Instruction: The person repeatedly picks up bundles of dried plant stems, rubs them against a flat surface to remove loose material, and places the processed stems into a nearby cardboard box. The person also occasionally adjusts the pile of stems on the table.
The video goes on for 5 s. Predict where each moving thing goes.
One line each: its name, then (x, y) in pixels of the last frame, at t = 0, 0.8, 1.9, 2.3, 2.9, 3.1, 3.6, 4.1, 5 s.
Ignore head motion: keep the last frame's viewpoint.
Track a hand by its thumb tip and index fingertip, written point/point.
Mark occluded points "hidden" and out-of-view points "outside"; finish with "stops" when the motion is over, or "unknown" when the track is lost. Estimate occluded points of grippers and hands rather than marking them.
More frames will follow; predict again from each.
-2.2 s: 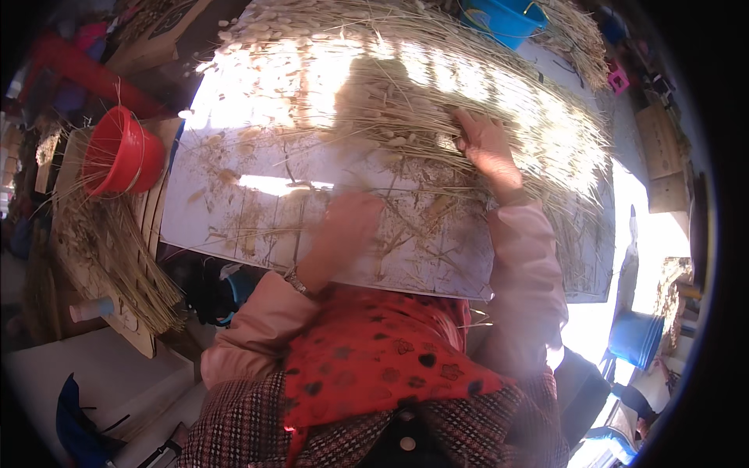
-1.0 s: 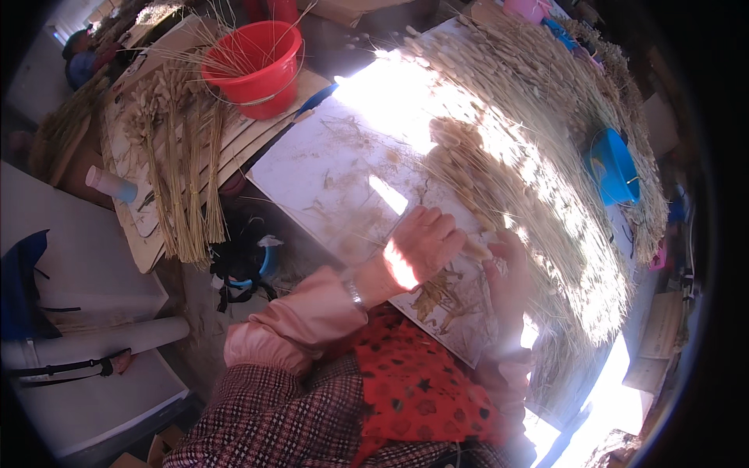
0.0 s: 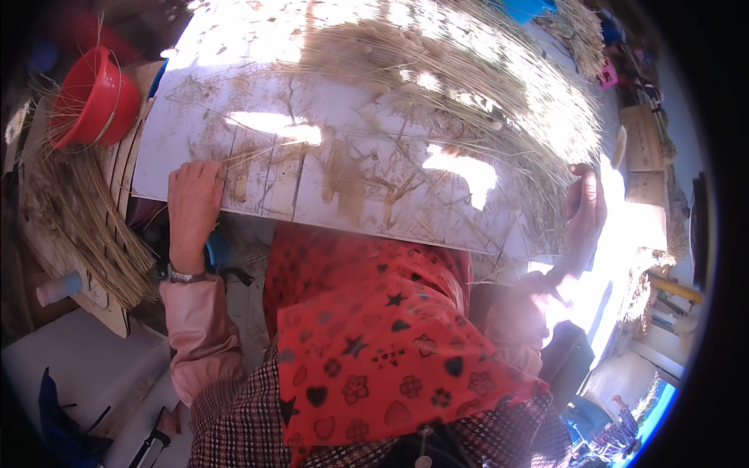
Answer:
small bunch of dried fluffy-headed stems: (228, 158) (263, 145) (219, 144) (289, 141) (276, 133) (204, 148) (204, 143) (225, 138) (264, 124)
left hand: (209, 178)/(216, 163) (230, 132)/(258, 118) (228, 144)/(240, 145) (293, 142)/(306, 144) (252, 122)/(275, 123) (193, 135)/(212, 130) (195, 131)/(214, 132) (217, 134)/(234, 135) (245, 127)/(265, 126)
right hand: (591, 174)/(573, 171) (381, 225)/(384, 217) (449, 108)/(455, 93) (477, 81)/(483, 76) (403, 93)/(400, 68) (531, 133)/(529, 115) (556, 104)/(550, 86) (480, 105)/(484, 90) (296, 156)/(289, 126)

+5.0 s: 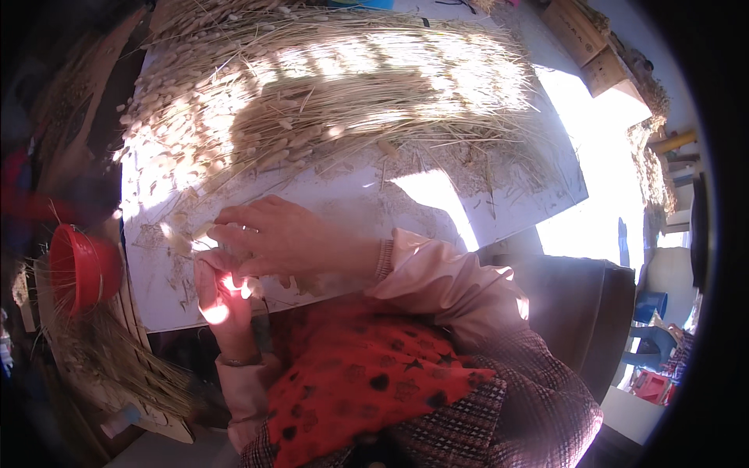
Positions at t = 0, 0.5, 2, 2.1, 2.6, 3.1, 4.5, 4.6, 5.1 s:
small bunch of dried fluffy-headed stems: (211, 254) (161, 267) hidden hidden hidden hidden hidden hidden hidden
small bunch of dried fluffy-headed stems: hidden hidden hidden hidden (317, 215) (339, 232) (291, 223) (292, 222) (264, 223)
left hand: (199, 262)/(214, 254) (154, 276)/(166, 254) (292, 230)/(296, 212) (298, 234)/(300, 216) (322, 228)/(323, 216) (337, 236)/(349, 233) (283, 223)/(290, 215) (284, 224)/(291, 214) (246, 225)/(254, 219)
right hand: (248, 266)/(228, 249) (278, 163)/(262, 139) (421, 85)/(418, 75) (406, 110)/(413, 105) (356, 144)/(354, 126) (362, 161)/(355, 155) (351, 240)/(336, 226) (360, 232)/(353, 221) (488, 150)/(483, 139)

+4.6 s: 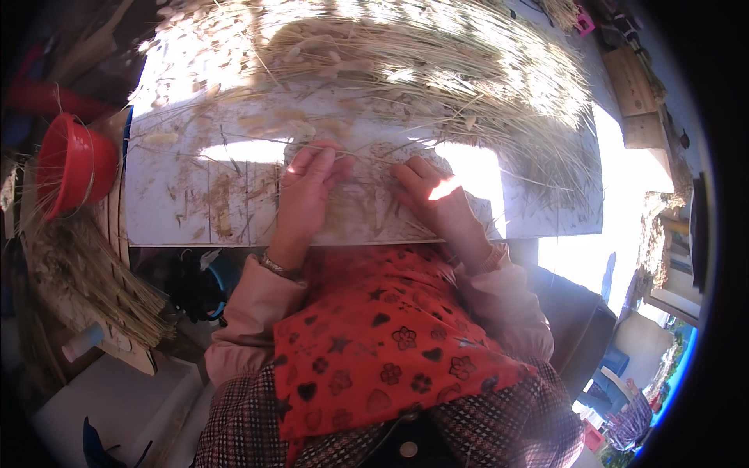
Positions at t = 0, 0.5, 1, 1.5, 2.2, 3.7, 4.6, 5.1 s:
small bunch of dried fluffy-headed stems: (334, 152) (303, 145) (353, 184) (364, 153) (313, 148) (429, 107) (413, 84) (411, 83)
left hand: (326, 151)/(334, 144) (283, 141)/(293, 137) (358, 187)/(364, 192) (361, 158)/(367, 142) (323, 155)/(314, 126) (441, 94)/(450, 93) (438, 76)/(443, 70) (434, 76)/(442, 70)
right hand: (400, 184)/(398, 171) (547, 150)/(545, 139) (477, 133)/(471, 122) (373, 166)/(375, 155) (523, 130)/(525, 124) (518, 128)/(519, 116) unknown

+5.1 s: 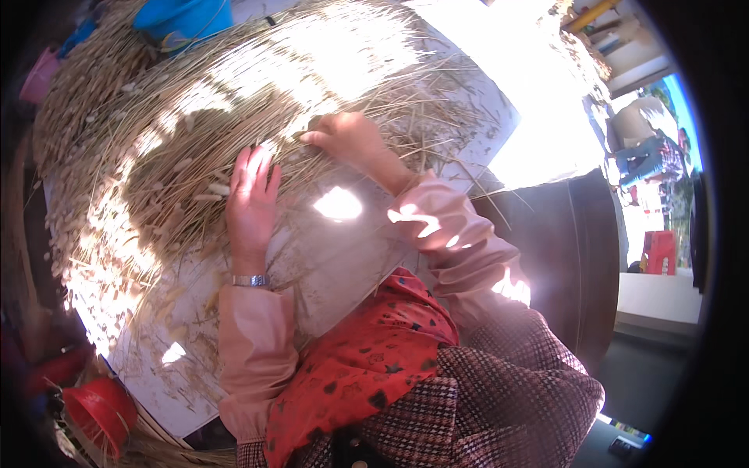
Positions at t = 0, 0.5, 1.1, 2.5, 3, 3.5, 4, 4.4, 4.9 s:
large open cardboard box: (562, 246) (562, 246) (562, 246) (562, 268) (564, 295) (569, 298) (569, 296) (567, 292) (580, 296)
small bunch of dried fluffy-headed stems: (234, 193) (214, 193) (268, 208) (210, 212) (211, 219) (213, 217) (211, 218) (212, 227) (227, 258)
left hand: (241, 172)/(250, 148) (231, 167)/(234, 148) (230, 164)/(289, 164) (181, 202)/(206, 188) (190, 208)/(215, 194) (193, 205)/(214, 193) (197, 204)/(212, 193) (189, 208)/(214, 193) (178, 239)/(224, 239)
right hand: (305, 141)/(320, 135) (445, 11)/(459, 27) (535, 201)/(574, 177) (567, 325)/(567, 343) (566, 324)/(566, 336) (566, 322)/(566, 335) (566, 320)/(567, 333) (585, 274)/(601, 270) (331, 282)/(314, 271)

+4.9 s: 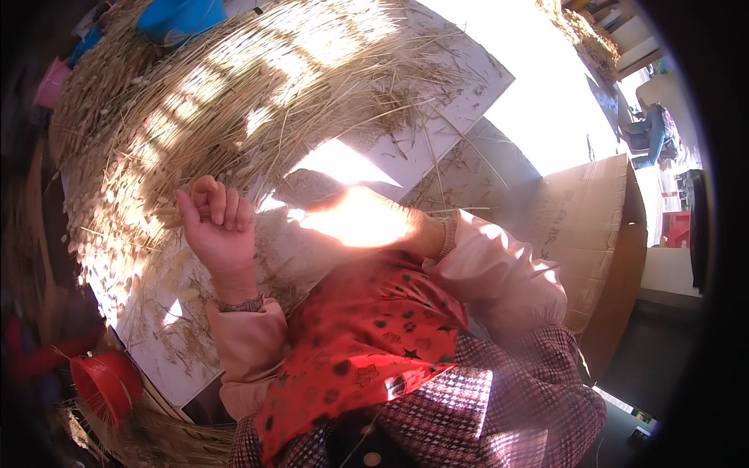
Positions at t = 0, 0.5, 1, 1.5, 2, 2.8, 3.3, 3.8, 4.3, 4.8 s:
small bunch of dried fluffy-headed stems: (214, 205) (195, 306) (218, 321) (228, 271) (218, 259) (128, 367) (81, 406) hidden hidden hidden
left hand: (173, 190)/(211, 186) (147, 302)/(169, 312) (195, 312)/(218, 315) (207, 266)/(211, 244) (209, 262)/(217, 251) (119, 371)/(114, 363) (81, 392)/(84, 398) unknown
right hand: (317, 232)/(300, 223) (470, 104)/(481, 112) (267, 274)/(259, 256) (264, 218)/(243, 216) (252, 237)/(238, 228) (271, 189)/(268, 186) (269, 193)/(268, 185) (244, 210)/(244, 203) (262, 236)/(262, 224) (285, 249)/(284, 240)

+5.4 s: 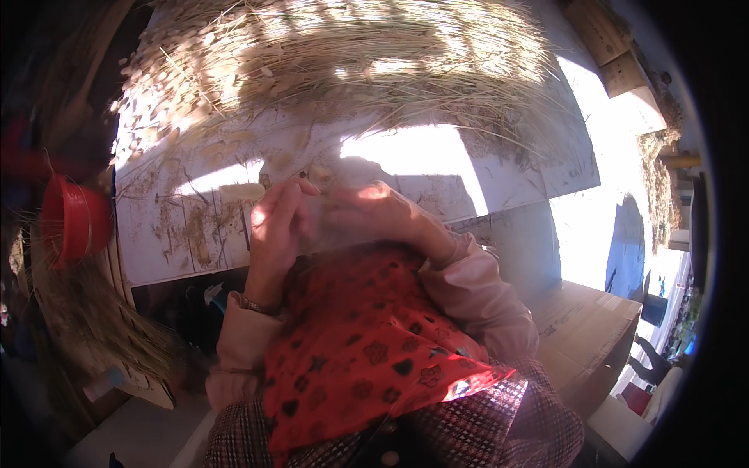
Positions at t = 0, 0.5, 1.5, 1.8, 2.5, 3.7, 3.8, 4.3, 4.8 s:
few dried fluffy-headed stems: (293, 197) (275, 199) (296, 196) (296, 195) (265, 184) hidden hidden hidden hidden
thin bare straw: hidden hidden (357, 56) (384, 94) (615, 195) hidden hidden hidden hidden
left hand: (293, 188)/(314, 189) (248, 181)/(275, 173) (276, 167)/(307, 171) (280, 167)/(307, 164) (247, 160)/(269, 150) (282, 112)/(299, 100) (287, 124)/(288, 106) (271, 113)/(291, 114) (280, 123)/(284, 118)
right hand: (333, 215)/(331, 203) (384, 215)/(376, 208) (364, 68)/(359, 58) (384, 100)/(375, 87) (600, 212)/(608, 209) (504, 168)/(515, 155) stops

